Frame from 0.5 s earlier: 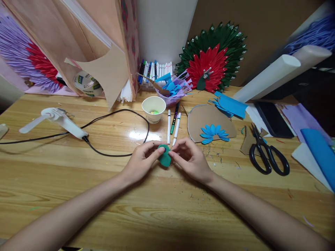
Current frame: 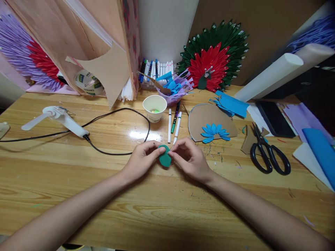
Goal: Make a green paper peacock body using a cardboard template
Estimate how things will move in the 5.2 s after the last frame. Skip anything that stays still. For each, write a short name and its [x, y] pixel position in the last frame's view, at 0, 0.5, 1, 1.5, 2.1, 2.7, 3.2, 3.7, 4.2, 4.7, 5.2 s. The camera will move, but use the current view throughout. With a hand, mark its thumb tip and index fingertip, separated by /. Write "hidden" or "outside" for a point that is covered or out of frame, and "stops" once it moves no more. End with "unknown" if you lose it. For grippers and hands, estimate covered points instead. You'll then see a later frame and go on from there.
green paper peacock body: [165, 156] [165, 157] [165, 156] [166, 160] [165, 160] [162, 152] [197, 144] [208, 139] [211, 144] [225, 138] [218, 145]
left hand: [166, 149]/[167, 153] [167, 149]/[166, 153] [168, 149]/[167, 154] [169, 153]/[169, 157] [168, 153]/[167, 157] [166, 143]/[163, 147] [210, 148]/[199, 150] [217, 140]/[208, 148] [214, 144]/[210, 152] [219, 148]/[213, 159] [219, 149]/[213, 160]
right hand: [170, 154]/[173, 151] [170, 154]/[176, 151] [171, 150]/[172, 145] [167, 150]/[172, 156] [176, 142]/[178, 146] [182, 138]/[180, 138] [204, 142]/[204, 148] [241, 133]/[232, 134] [225, 144]/[221, 148] [240, 138]/[230, 144] [234, 142]/[221, 145]

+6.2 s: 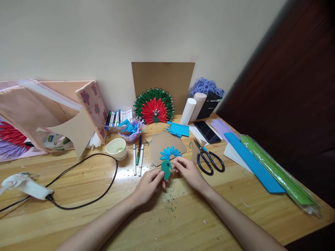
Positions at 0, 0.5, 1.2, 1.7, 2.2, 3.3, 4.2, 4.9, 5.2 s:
green paper peacock body: [166, 169] [166, 170] [166, 168] [168, 164] [165, 166] [169, 174] [166, 168] [170, 187] [170, 187]
left hand: [166, 172]/[166, 184] [166, 173]/[165, 186] [165, 171]/[167, 182] [163, 170]/[164, 161] [164, 172]/[164, 160] [166, 173]/[172, 168] [166, 173]/[164, 163] [138, 158]/[136, 159] [144, 162]/[139, 165]
right hand: [173, 160]/[174, 169] [169, 164]/[170, 170] [168, 166]/[170, 172] [172, 161]/[175, 167] [167, 166]/[171, 172] [170, 164]/[170, 169] [171, 164]/[170, 164] [170, 172]/[170, 175] [174, 164]/[174, 167]

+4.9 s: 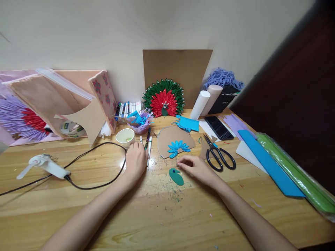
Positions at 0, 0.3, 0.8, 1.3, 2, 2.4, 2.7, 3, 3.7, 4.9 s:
white marker with green tip: [149, 150] [150, 150] [188, 174] [260, 167] [191, 180] [192, 180] [191, 179] [192, 179] [192, 185] [151, 145]
left hand: [146, 149]/[143, 150] [152, 153]/[147, 155] [175, 180]/[174, 177] [164, 192]/[157, 204] [163, 167]/[167, 178] [164, 171]/[171, 174] [165, 171]/[171, 176] [165, 172]/[171, 176] [170, 180]/[167, 179] [152, 156]/[152, 156]
right hand: [178, 164]/[177, 167] [182, 157]/[182, 160] [178, 172]/[180, 176] [240, 156]/[237, 163] [179, 177]/[181, 177] [180, 179]/[182, 178] [180, 178]/[182, 178] [180, 177]/[182, 178] [180, 183]/[180, 182] [182, 178]/[177, 165]

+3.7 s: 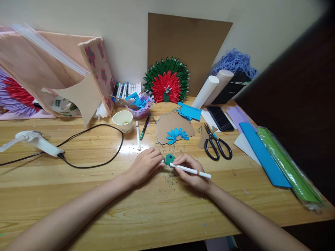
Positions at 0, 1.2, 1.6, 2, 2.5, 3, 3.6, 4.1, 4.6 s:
green paper peacock body: [170, 160] [177, 159] [201, 138] [207, 138] [195, 143] [191, 135] [190, 130] stops
white marker with green tip: [190, 170] [149, 129] stops
black scissors: [215, 142] [215, 142] [215, 142] [215, 142] [215, 142] [213, 143] [207, 151] [202, 154] [202, 155]
left hand: [166, 164]/[163, 163] [150, 141]/[150, 141] [203, 146]/[195, 145] [205, 138]/[200, 139] [197, 133]/[195, 136] [192, 126]/[188, 125] [190, 120]/[185, 117] [189, 122]/[183, 118] [189, 122]/[182, 117]
right hand: [176, 168]/[176, 167] [178, 164]/[174, 151] [203, 141]/[202, 136] [210, 138]/[205, 134] [203, 138]/[203, 136] [214, 146]/[217, 144] [226, 144]/[193, 155] [218, 150]/[189, 161] [220, 154]/[188, 161]

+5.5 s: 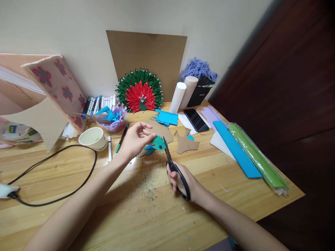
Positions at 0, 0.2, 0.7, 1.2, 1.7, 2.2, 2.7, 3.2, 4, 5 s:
green paper peacock body: [158, 143] [158, 142] [164, 140] [169, 147] [176, 158] [168, 149] [157, 137] [152, 131] [157, 137] [156, 136]
black scissors: [173, 169] [173, 168] [197, 147] [199, 144] [199, 144] [199, 144] [194, 146] [189, 147] [174, 164] [176, 163]
left hand: [157, 135]/[151, 129] [157, 134]/[151, 128] [160, 134]/[162, 132] [165, 142]/[166, 143] [176, 158]/[174, 159] [169, 150]/[165, 153] [160, 138]/[157, 141] [157, 132]/[152, 136] [161, 139]/[157, 139] [157, 140]/[153, 140]
right hand: [171, 173]/[168, 176] [170, 174]/[170, 175] [194, 147]/[200, 150] [177, 146]/[176, 150] [177, 145]/[178, 149] [171, 152]/[173, 155] [194, 149]/[198, 147] [195, 140]/[180, 150] [181, 164]/[170, 172] [167, 174]/[176, 169]

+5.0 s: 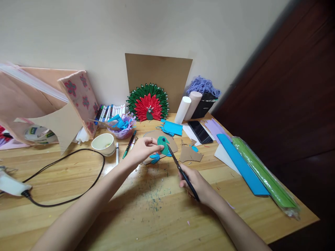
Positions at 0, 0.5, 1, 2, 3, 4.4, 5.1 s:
green paper peacock body: [164, 145] [165, 146] [166, 145] [160, 141] [164, 153] [163, 154] [161, 153]
black scissors: [183, 172] [182, 177] [182, 175] [194, 159] [201, 159] stops
left hand: [165, 148]/[161, 148] [168, 151]/[163, 151] [170, 147]/[163, 149] [162, 143]/[159, 142] [161, 158]/[157, 151] [164, 161]/[160, 147] [163, 160]/[160, 147]
right hand: [173, 182]/[182, 179] [193, 185]/[178, 184] [192, 183]/[176, 182] [186, 162]/[192, 166] [166, 151]/[166, 149] [166, 150]/[167, 153] [170, 148]/[169, 151]

